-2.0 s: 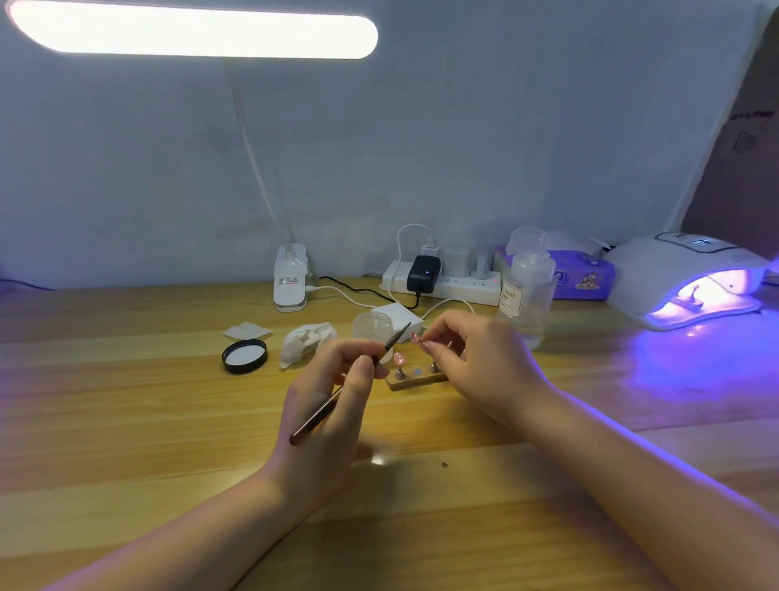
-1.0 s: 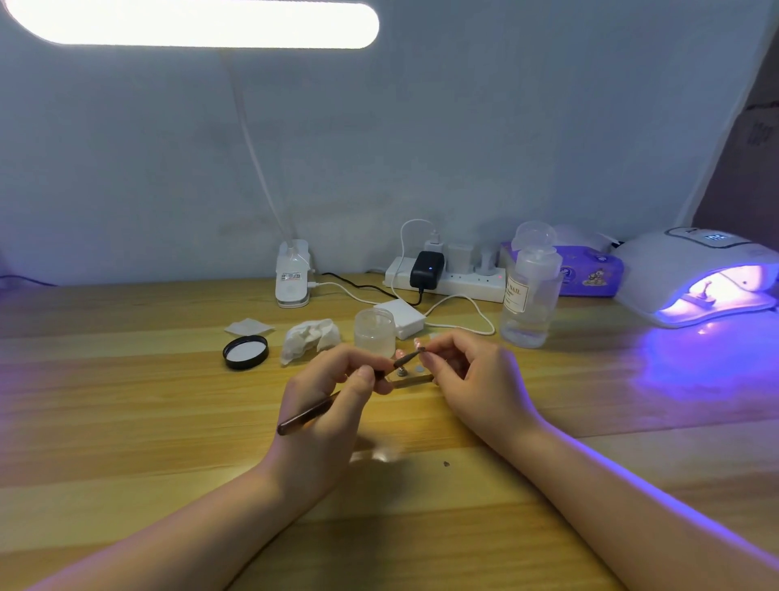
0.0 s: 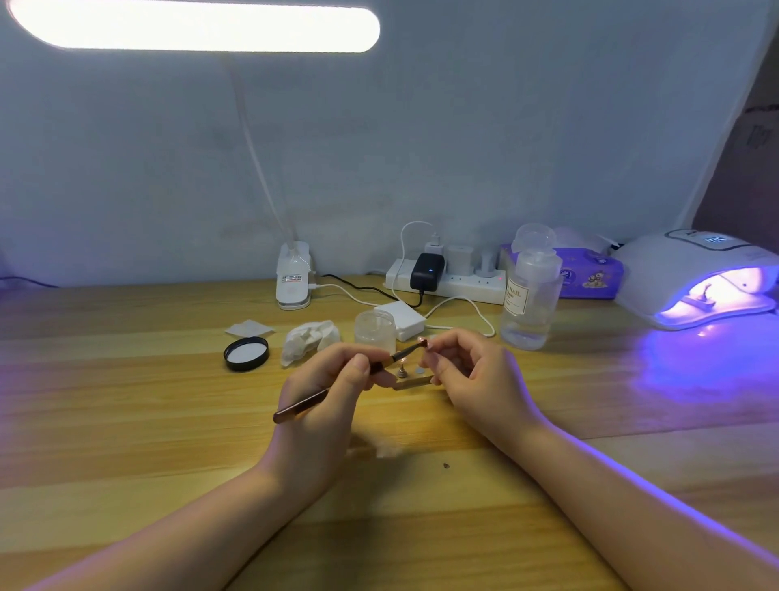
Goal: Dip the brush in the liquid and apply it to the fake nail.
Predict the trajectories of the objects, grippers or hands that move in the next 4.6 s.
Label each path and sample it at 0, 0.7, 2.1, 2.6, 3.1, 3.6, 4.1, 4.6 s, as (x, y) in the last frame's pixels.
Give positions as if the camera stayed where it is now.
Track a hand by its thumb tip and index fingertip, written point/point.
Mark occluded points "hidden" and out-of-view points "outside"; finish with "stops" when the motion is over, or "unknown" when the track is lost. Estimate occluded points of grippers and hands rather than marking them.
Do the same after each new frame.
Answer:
pink fake nail on metal stand: (425, 346) (426, 347) (423, 349) (426, 346) (419, 354) (418, 361) stops
left hand: (370, 361)/(394, 357) (369, 365)/(395, 359) (382, 369)/(405, 353) (376, 365)/(402, 360) (364, 355)/(385, 344) (365, 357)/(386, 348) (367, 361)/(385, 347) (365, 358)/(381, 342)
right hand: (427, 356)/(422, 351) (426, 352)/(423, 348) (429, 353)/(425, 347) (431, 352)/(427, 347) (416, 355)/(418, 365) (429, 358)/(446, 373) (429, 354)/(437, 363) (438, 349)/(438, 352)

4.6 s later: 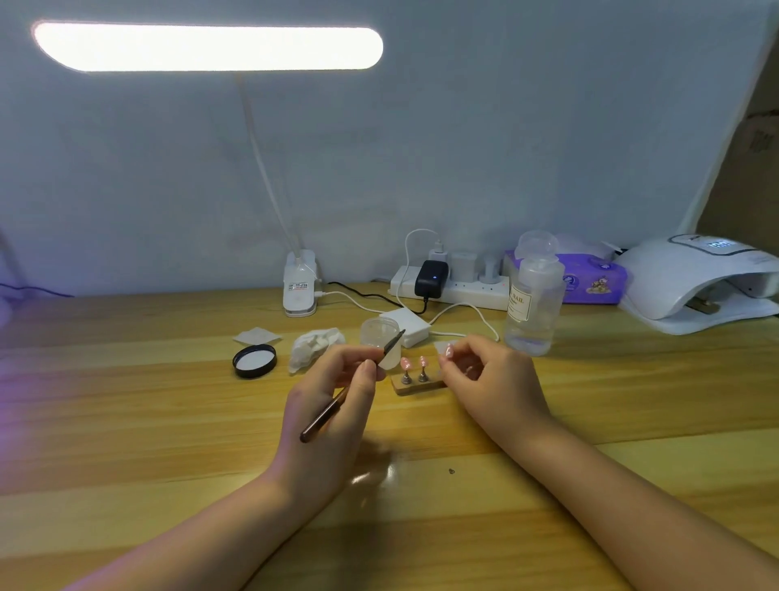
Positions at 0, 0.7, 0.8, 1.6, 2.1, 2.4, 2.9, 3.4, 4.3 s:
thin brown nail brush: (353, 385) (336, 298) (345, 284) (362, 300) (342, 285) (341, 291) (338, 319) (369, 385) (379, 387)
left hand: (371, 365)/(386, 349) (355, 296)/(365, 301) (364, 286)/(372, 298) (378, 307)/(376, 319) (355, 286)/(366, 291) (352, 290)/(365, 296) (362, 311)/(371, 309) (398, 365)/(410, 356) (405, 372)/(417, 357)

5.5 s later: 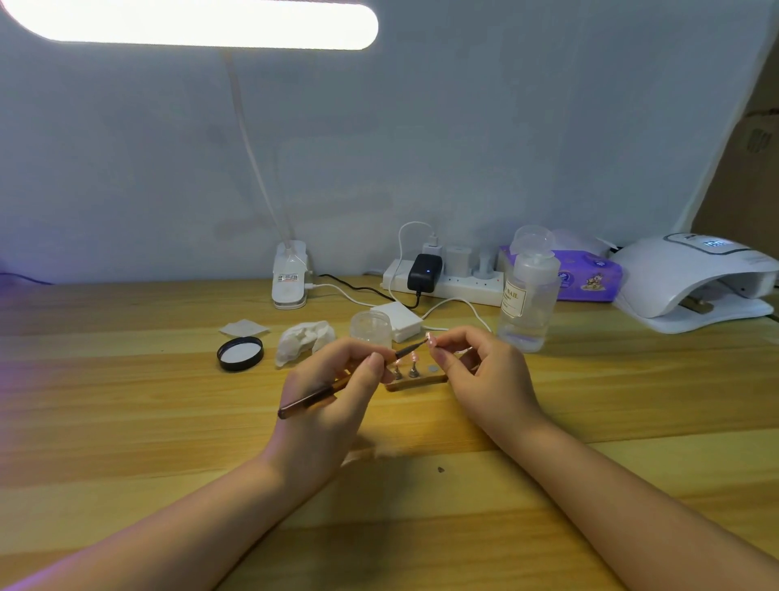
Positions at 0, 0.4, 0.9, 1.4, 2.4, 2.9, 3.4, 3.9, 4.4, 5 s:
thin brown nail brush: (353, 378) (353, 372) (353, 377) (359, 379) (364, 383) (360, 383) (348, 370) (352, 373) (354, 364) (368, 391)
left hand: (383, 361)/(398, 361) (379, 357)/(392, 344) (385, 358)/(396, 352) (385, 365)/(401, 355) (394, 365)/(406, 354) (394, 367)/(403, 360) (371, 353)/(387, 345) (383, 355)/(396, 344) (390, 352)/(391, 325) (395, 374)/(407, 359)

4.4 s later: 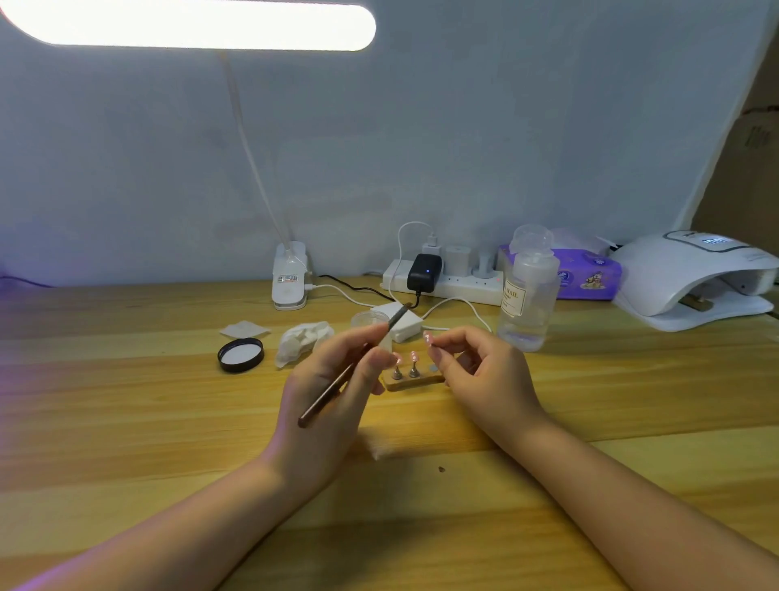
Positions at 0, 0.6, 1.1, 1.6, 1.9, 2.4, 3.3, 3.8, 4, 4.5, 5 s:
thin brown nail brush: (354, 364) (369, 391) (363, 395) (371, 393) (372, 387) (369, 380) (359, 378) (359, 377) (358, 385) (356, 389) (364, 394)
left hand: (390, 352)/(391, 325) (396, 374)/(407, 358) (393, 376)/(406, 365) (396, 379)/(411, 366) (400, 371)/(414, 350) (396, 366)/(409, 346) (383, 360)/(399, 355) (382, 363)/(398, 344) (382, 366)/(400, 356) (385, 370)/(401, 361) (391, 374)/(408, 368)

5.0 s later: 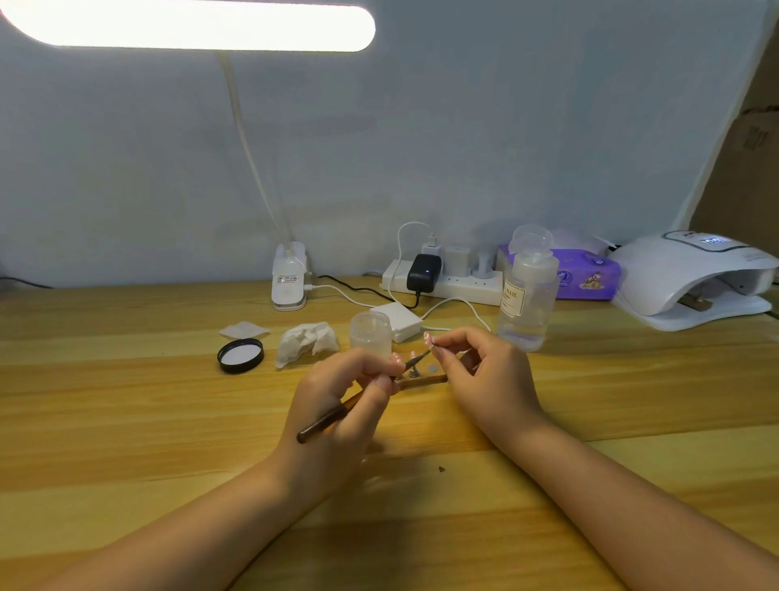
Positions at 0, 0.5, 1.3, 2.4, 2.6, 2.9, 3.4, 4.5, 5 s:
thin brown nail brush: (364, 395) (365, 394) (362, 387) (357, 375) (359, 386) (357, 380) (368, 387) (358, 379) (349, 381)
left hand: (391, 374)/(408, 369) (391, 376)/(409, 369) (388, 369)/(405, 359) (374, 359)/(394, 345) (381, 367)/(403, 360) (381, 362)/(400, 349) (392, 370)/(409, 355) (375, 357)/(399, 350) (368, 355)/(391, 354)

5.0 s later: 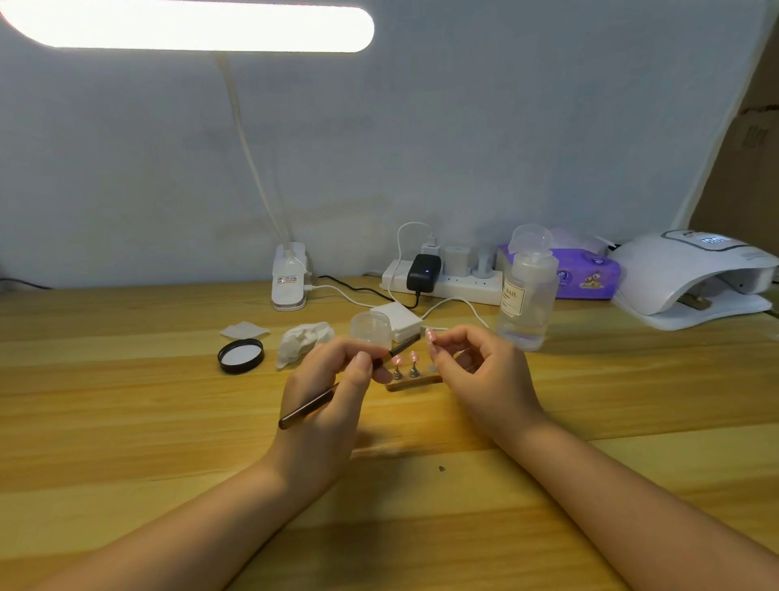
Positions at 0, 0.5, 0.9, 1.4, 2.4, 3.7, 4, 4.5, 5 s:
thin brown nail brush: (349, 380) (348, 383) (351, 381) (348, 382) (337, 288) (336, 279) (336, 288) (317, 273) (339, 353)
pink fake nail on metal stand: (432, 340) (425, 359) (434, 359) (433, 360) hidden hidden hidden hidden hidden
pink fake nail on metal stand: hidden hidden (451, 351) (453, 354) (415, 364) (427, 349) stops
left hand: (368, 355)/(391, 353) (368, 353)/(391, 349) (369, 354)/(389, 346) (370, 354)/(390, 349) (355, 285)/(361, 297) (347, 285)/(361, 296) (348, 296)/(363, 305) (331, 271)/(341, 282) (358, 337)/(382, 333)
right hand: (431, 348)/(428, 343) (425, 361)/(426, 364) (431, 356)/(432, 361) (445, 350)/(448, 353) (418, 372)/(412, 368) (425, 359)/(423, 352) stops

